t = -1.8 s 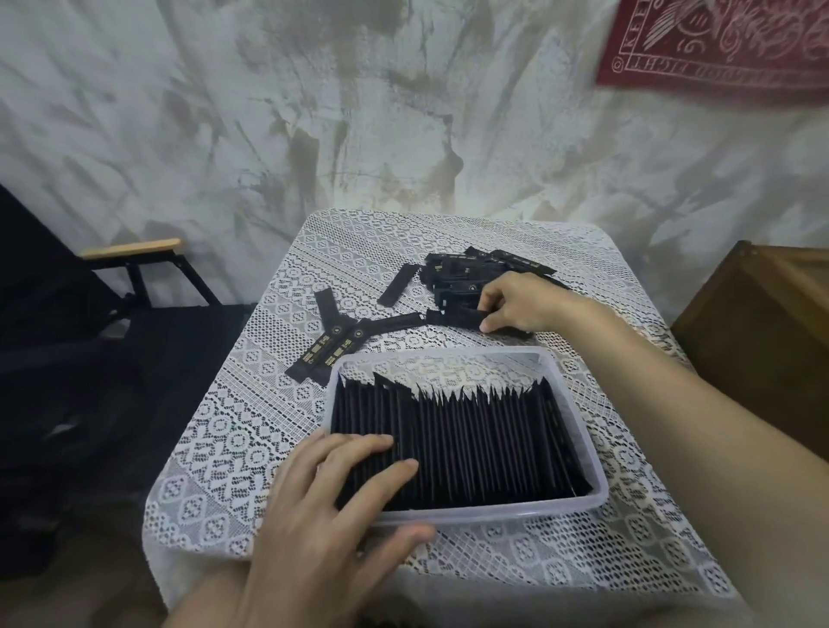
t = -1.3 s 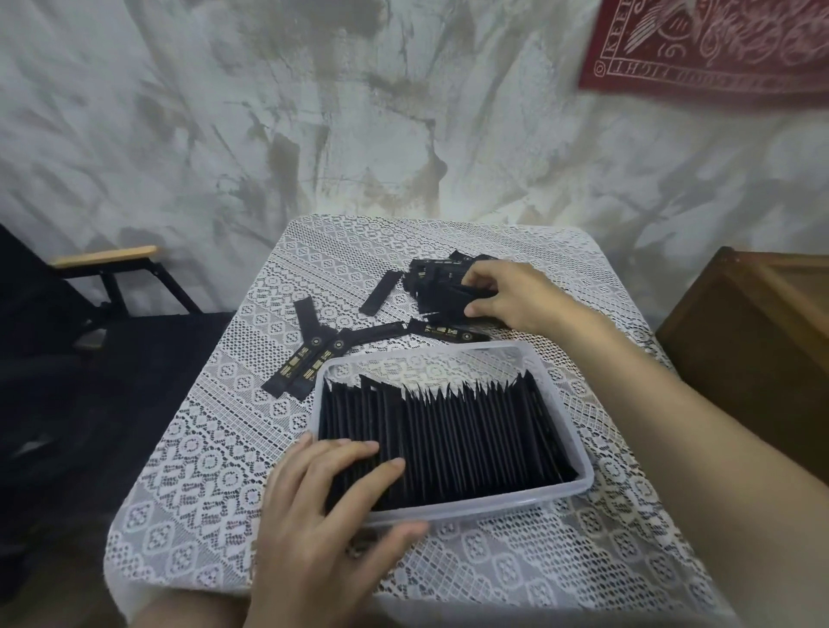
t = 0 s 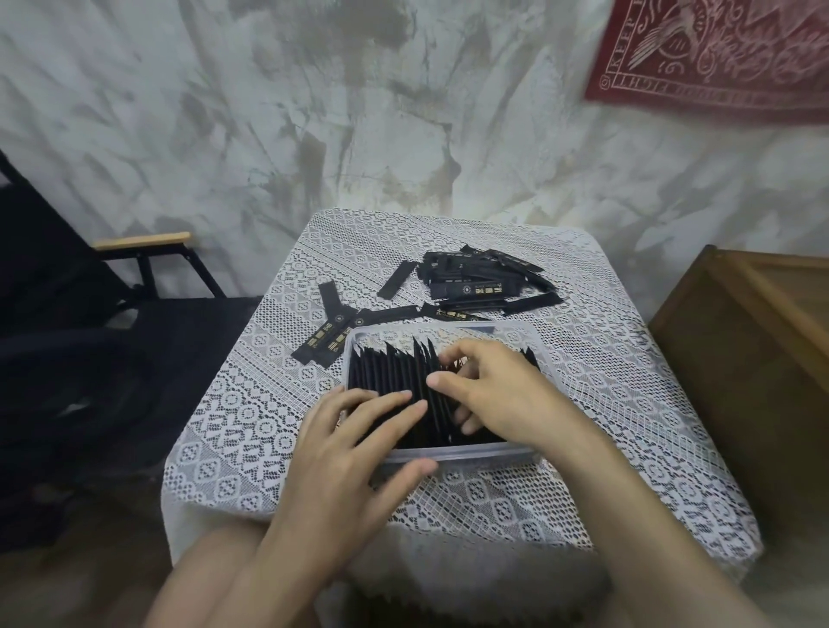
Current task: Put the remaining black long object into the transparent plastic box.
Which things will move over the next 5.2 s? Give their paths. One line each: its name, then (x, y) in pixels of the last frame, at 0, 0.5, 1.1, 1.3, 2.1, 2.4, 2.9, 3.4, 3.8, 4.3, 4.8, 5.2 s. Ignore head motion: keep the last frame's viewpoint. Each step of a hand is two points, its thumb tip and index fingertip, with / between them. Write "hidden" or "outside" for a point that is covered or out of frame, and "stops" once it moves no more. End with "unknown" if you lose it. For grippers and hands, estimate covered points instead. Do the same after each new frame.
second bunch of black sachets: (469, 290) (469, 290) (469, 290) (469, 290) (465, 288) (468, 288) (466, 350) (457, 379) (449, 379) (450, 378) (452, 383) (456, 388)
left hand: (429, 452)/(417, 401) (435, 459)/(424, 406) (453, 463)/(444, 413) (450, 462)/(438, 418) (452, 457)/(441, 417) (450, 458)/(440, 419) (450, 460)/(442, 419) (450, 460)/(443, 404) (449, 462)/(449, 409) (447, 461)/(445, 405) (446, 461)/(446, 408) (446, 465)/(446, 412)
right hand: (427, 373)/(434, 361) (432, 379)/(435, 372) (443, 378)/(438, 374) (460, 329)/(455, 335) (477, 301)/(477, 289) (484, 289)/(476, 281) (462, 358)/(475, 350) (444, 357)/(452, 338) (443, 362)/(436, 329) (433, 369)/(426, 326) (428, 369)/(432, 337) (433, 361)/(430, 332)

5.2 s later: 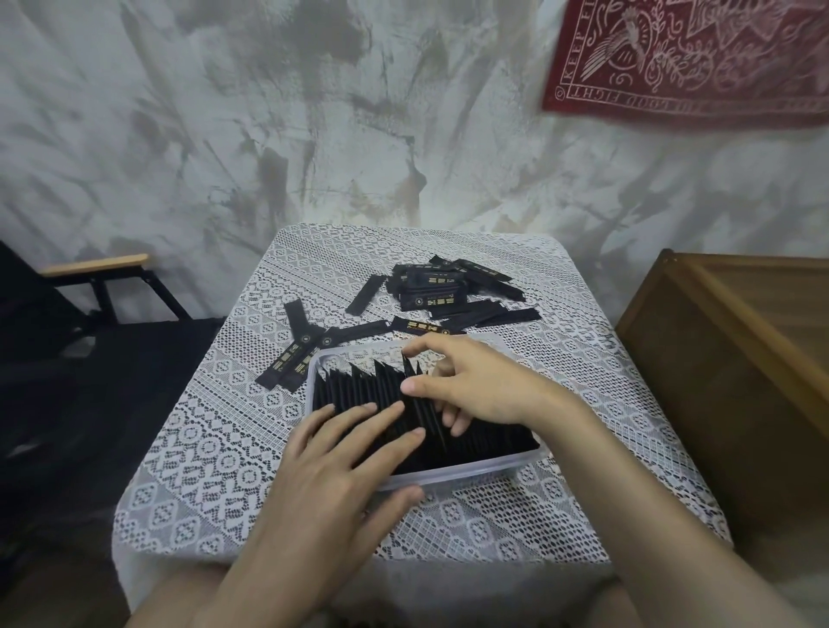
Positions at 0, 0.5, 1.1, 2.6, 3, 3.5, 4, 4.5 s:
third bunch of black sachets: (433, 300) (433, 300) (431, 298) (451, 259) (447, 399) (448, 402) (447, 403) (444, 408)
left hand: (416, 491)/(415, 434) (426, 488)/(424, 432) (428, 479)/(429, 435) (426, 480)/(428, 434) (428, 484)/(426, 432) (433, 481)/(427, 419) (438, 480)/(429, 419) (439, 480)/(434, 419)
right hand: (401, 381)/(397, 350) (406, 380)/(405, 361) (432, 300)/(426, 277) (448, 261)/(454, 256) (439, 395)/(459, 391) (432, 396)/(452, 380) (427, 390)/(448, 403) (440, 388)/(448, 385)

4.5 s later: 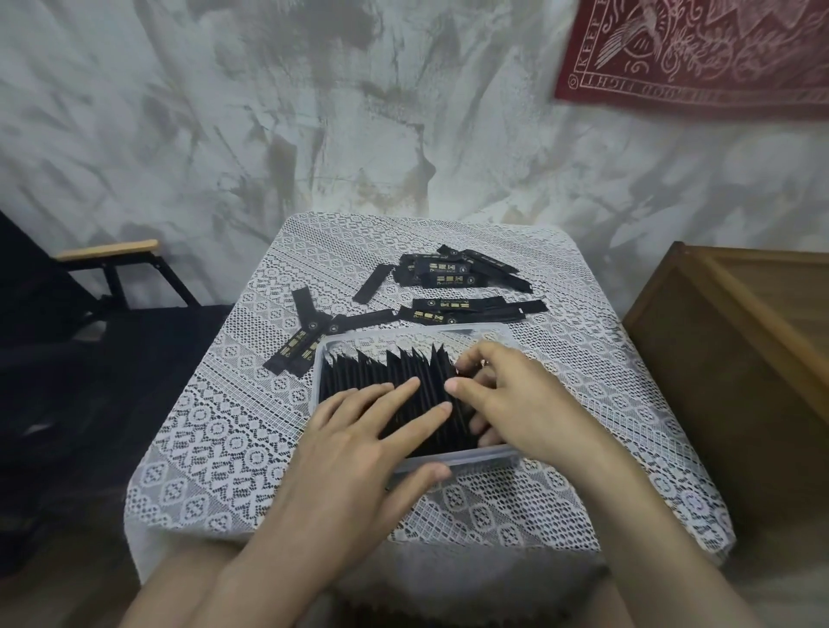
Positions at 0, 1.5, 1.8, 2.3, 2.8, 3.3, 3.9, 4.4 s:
fourth bunch of black sachets: (459, 311) (459, 311) (459, 311) (459, 311) (446, 312) (455, 291) (495, 316) (506, 266)
left hand: (443, 464)/(439, 406) (440, 467)/(431, 417) (460, 470)/(451, 412) (467, 473)/(456, 422) stops
right hand: (446, 375)/(454, 373) (443, 382)/(453, 393) (454, 372)/(457, 385) (465, 298)/(465, 308) (440, 326)/(444, 302) (457, 296)/(444, 287) (490, 324)/(487, 303) (491, 272)/(499, 268)

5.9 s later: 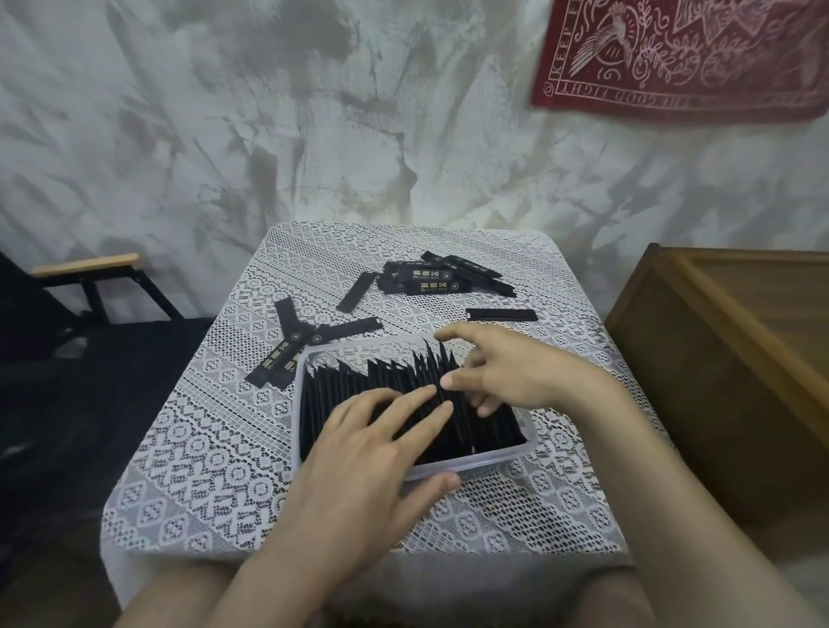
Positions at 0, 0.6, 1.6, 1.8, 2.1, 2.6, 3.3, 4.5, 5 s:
single black sachet: (501, 315) (501, 315) (501, 315) (501, 315) (501, 315) (496, 314) (478, 286) (476, 285) (480, 307)
black sachet with gold print: hidden hidden hidden hidden (437, 285) (437, 285) (437, 285) (426, 303) (433, 308)
left hand: (456, 471)/(439, 403) (452, 475)/(440, 411) (453, 478)/(443, 417) (454, 478)/(449, 411) (462, 480)/(461, 412) (468, 475)/(460, 424) (467, 481)/(460, 431) stops
right hand: (440, 376)/(431, 336) (429, 371)/(421, 340) (432, 378)/(428, 353) (450, 379)/(444, 354) (459, 378)/(449, 365) (492, 309)/(486, 306) (477, 284)/(482, 285) (498, 294)/(490, 288) (475, 321)/(474, 300)

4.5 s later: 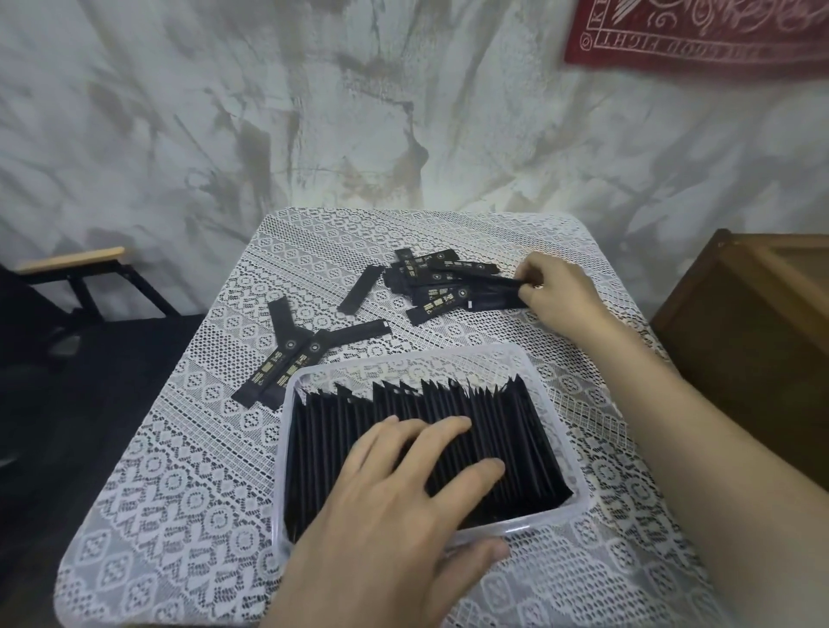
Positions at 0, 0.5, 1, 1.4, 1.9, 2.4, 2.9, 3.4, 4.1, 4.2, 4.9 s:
single black sachet: (499, 281) (503, 307) (508, 326) (543, 402) (500, 429) (505, 437) (504, 449) (485, 449) (472, 447) (473, 443) (481, 438)
black sachet with gold print: (440, 304) (449, 309) (447, 345) stops
left hand: (496, 547)/(488, 473) (497, 546)/(485, 474) (497, 542)/(485, 474) (497, 538)/(486, 467) (502, 544)/(488, 451) (500, 549)/(490, 459) (501, 556)/(488, 457) (482, 548)/(457, 453) (480, 557)/(448, 467) (479, 557)/(453, 466) (480, 549)/(454, 460)
right hand: (524, 291)/(515, 284) (498, 323)/(497, 298) (512, 330)/(506, 320) (513, 383)/(535, 385) (483, 404)/(504, 423) (500, 410)/(513, 437) (501, 431)/(505, 428) (479, 452)/(481, 433) (460, 441)/(461, 418) (465, 442)/(464, 426) (466, 440)/(476, 455)

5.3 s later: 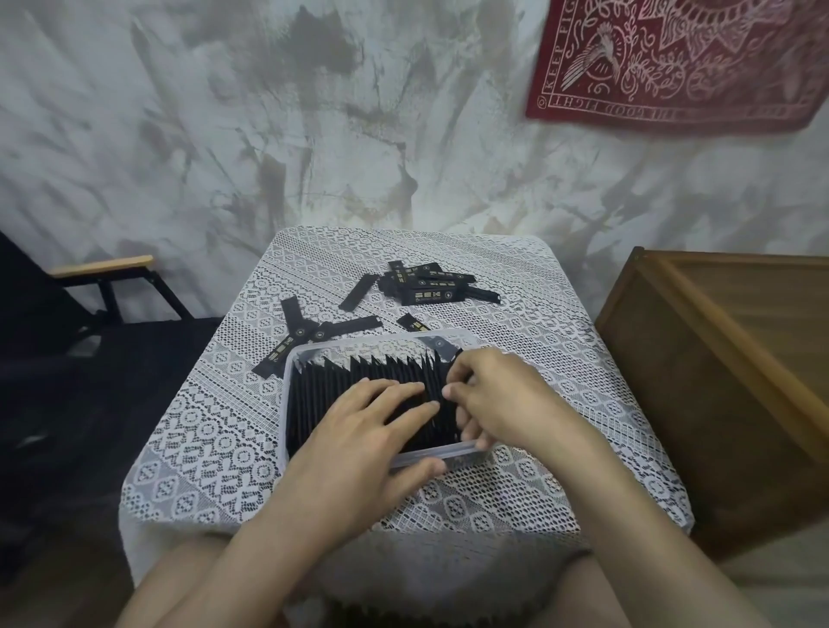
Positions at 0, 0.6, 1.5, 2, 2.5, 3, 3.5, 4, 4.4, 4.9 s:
fifth bunch of black sachets: (433, 294) (433, 294) (433, 294) (433, 294) (429, 292) (421, 293) (436, 311) (443, 315) (446, 318) (434, 319)
left hand: (443, 460)/(431, 403) (451, 462)/(440, 391) (455, 462)/(439, 396) (452, 463)/(438, 404) (450, 465)/(439, 410) (449, 439)/(436, 416) (452, 464)/(440, 404) stops
right hand: (446, 384)/(447, 393) (465, 373)/(464, 383) (459, 379)/(464, 391) (450, 384)/(462, 387) (432, 291)/(431, 279) (430, 297)/(422, 287) (438, 303)/(434, 292) (437, 322)/(438, 305) (440, 325)/(443, 306) (430, 321)/(434, 314)

